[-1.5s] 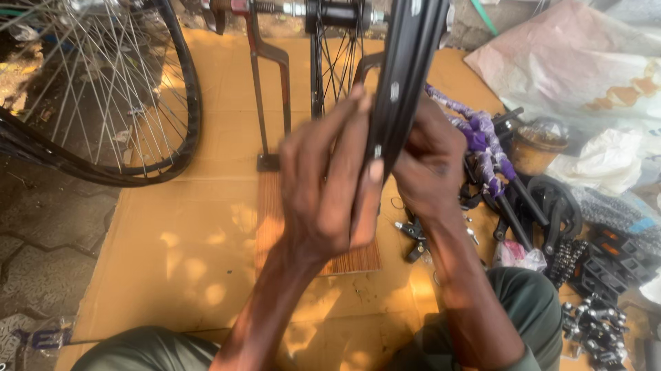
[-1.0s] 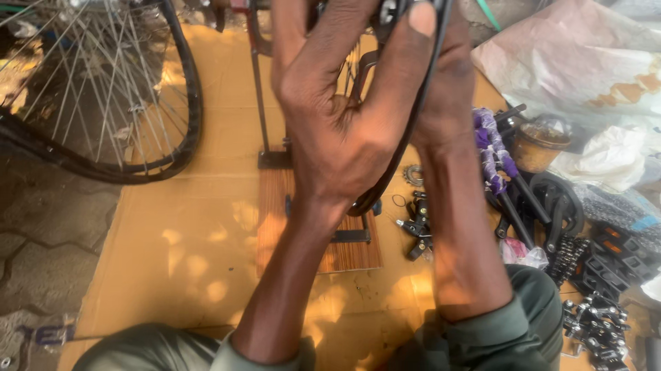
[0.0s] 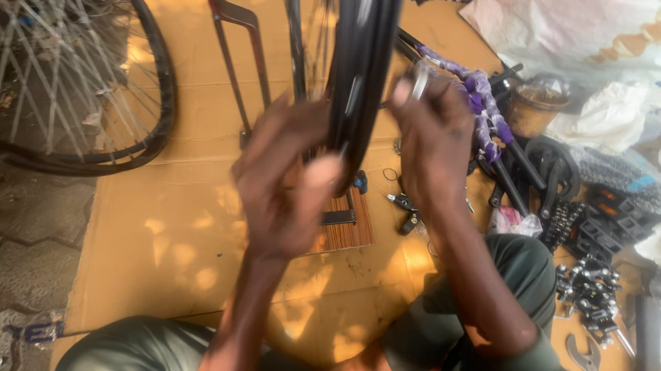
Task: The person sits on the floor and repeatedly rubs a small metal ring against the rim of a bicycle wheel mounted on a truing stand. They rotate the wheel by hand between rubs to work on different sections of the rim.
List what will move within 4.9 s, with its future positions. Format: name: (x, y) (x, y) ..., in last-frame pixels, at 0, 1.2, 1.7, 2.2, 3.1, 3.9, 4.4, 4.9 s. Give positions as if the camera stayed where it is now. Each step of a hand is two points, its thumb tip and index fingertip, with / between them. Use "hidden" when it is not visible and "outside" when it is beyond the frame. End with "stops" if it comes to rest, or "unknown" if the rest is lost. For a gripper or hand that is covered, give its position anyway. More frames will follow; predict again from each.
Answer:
black-rimmed spoked bicycle wheel without tire: (356, 77) (346, 103) (345, 104) (346, 105) (352, 105) (332, 102) (323, 96) (352, 66)
small silver metal ring: (420, 80) (371, 207) (373, 207) (372, 209) (372, 208) (373, 207) (388, 195) (392, 124)
left hand: (322, 157)/(335, 127) (355, 180)/(326, 172) (355, 177)/(329, 179) (356, 180)/(333, 179) (347, 183)/(328, 175) (346, 192)/(338, 185) (341, 195)/(336, 183) (350, 167)/(343, 147)
right hand: (401, 93)/(408, 90) (359, 227)/(372, 215) (360, 228)/(374, 215) (362, 228)/(374, 217) (361, 226)/(373, 215) (363, 227)/(376, 215) (380, 211)/(389, 199) (372, 148)/(403, 101)

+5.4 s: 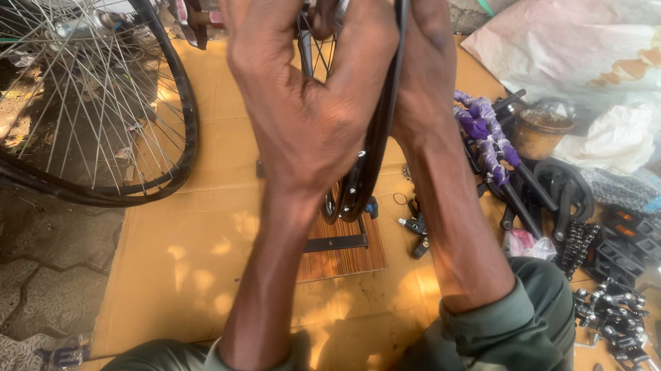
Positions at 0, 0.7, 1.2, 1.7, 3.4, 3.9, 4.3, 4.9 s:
black-rimmed spoked bicycle wheel without tire: (380, 113) (374, 117) (367, 98) (380, 117) (377, 123) (371, 123) (363, 113) (378, 131)
left hand: outside/(348, 21) outside/(338, 52) outside/(316, 3) (356, 13)/(343, 26) (358, 15)/(345, 68) (351, 5)/(351, 60) outside/(344, 19) (349, 2)/(342, 81)
right hand: (386, 3)/(366, 25) (357, 21)/(370, 5) (398, 35)/(400, 28) outside/(363, 10) (363, 18)/(366, 15) (375, 21)/outside (379, 28)/(387, 3) (357, 14)/(373, 12)

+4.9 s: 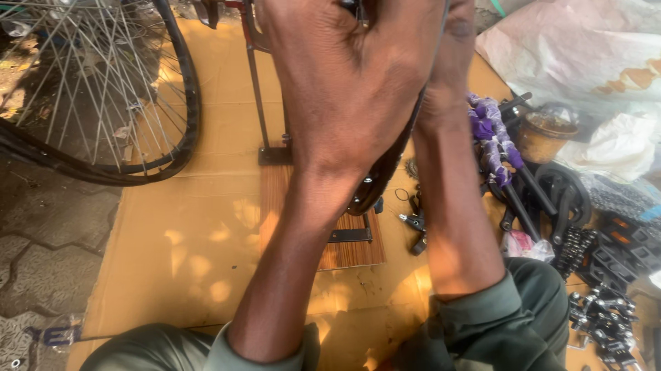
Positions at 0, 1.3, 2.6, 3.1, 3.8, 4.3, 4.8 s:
black-rimmed spoked bicycle wheel without tire: (411, 113) (363, 126) (364, 129) stops
left hand: outside/(388, 53) (297, 160)/(324, 166) (376, 194)/(351, 199) (376, 197)/(351, 201) (375, 200)/(353, 202) (371, 204)/(353, 211) (371, 205)/(355, 197)
right hand: outside (381, 244)/(398, 234) (376, 247)/(391, 239) stops

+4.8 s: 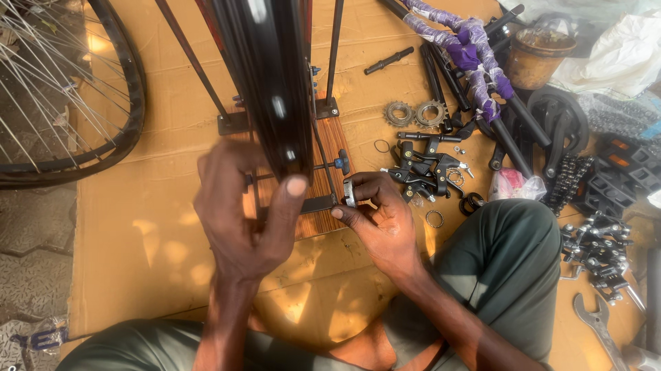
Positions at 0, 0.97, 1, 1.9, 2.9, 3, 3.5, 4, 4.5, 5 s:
black-rimmed spoked bicycle wheel without tire: (275, 82) (265, 63) (264, 57) (296, 12) (289, 15) (287, 13) (299, 27) (301, 14) (306, 21) (296, 75)
small silver metal ring: (349, 192) (348, 145) (346, 140) hidden outside hidden hidden hidden hidden hidden
left hand: (298, 176)/(284, 167) (298, 177)/(294, 167) (296, 176)/(292, 166) outside outside outside unknown
right hand: (338, 212)/(351, 201) (336, 172)/(354, 140) (333, 167)/(353, 133) outside outside outside outside outside outside outside

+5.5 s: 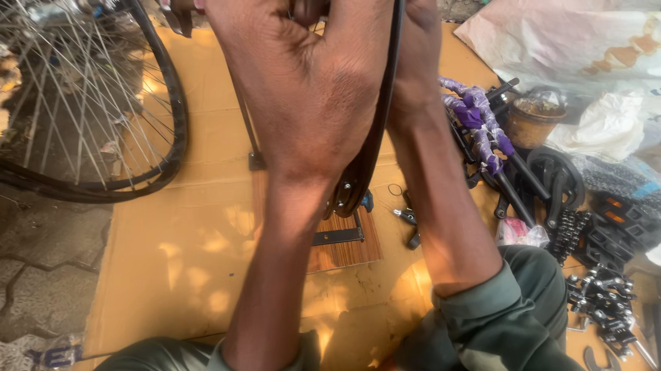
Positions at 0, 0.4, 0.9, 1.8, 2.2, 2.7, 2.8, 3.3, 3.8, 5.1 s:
black-rimmed spoked bicycle wheel without tire: (380, 113) (377, 93) (364, 82) (376, 146) (387, 116) (386, 114) (384, 108) (384, 124) (344, 159) (349, 228)
small silver metal ring: hidden hidden hidden hidden hidden hidden hidden hidden (405, 248) (358, 345)
left hand: outside/(336, 56) outside/(359, 5) outside outside/(371, 37) outside/(366, 35) outside/(347, 68) outside/(345, 74) (384, 26)/(382, 54) (223, 197)/(262, 202) (164, 354)/(164, 320)
right hand: (366, 4)/(362, 2) outside outside outside (372, 3)/outside (382, 9)/outside (370, 24)/(382, 12) (411, 27)/(416, 18) (402, 255)/(405, 249) (357, 356)/(353, 348)

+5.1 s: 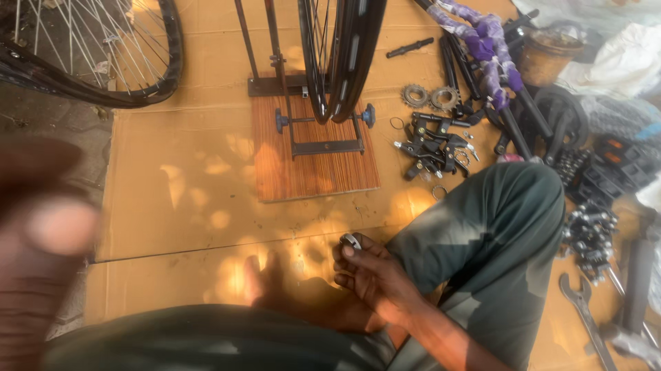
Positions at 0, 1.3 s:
black-rimmed spoked bicycle wheel without tire: (346, 52) (356, 32)
small silver metal ring: (351, 242) (405, 111)
left hand: (174, 141)/(172, 128) (235, 57)/(245, 60)
right hand: (350, 250)/(346, 245) (396, 110)/(394, 114)

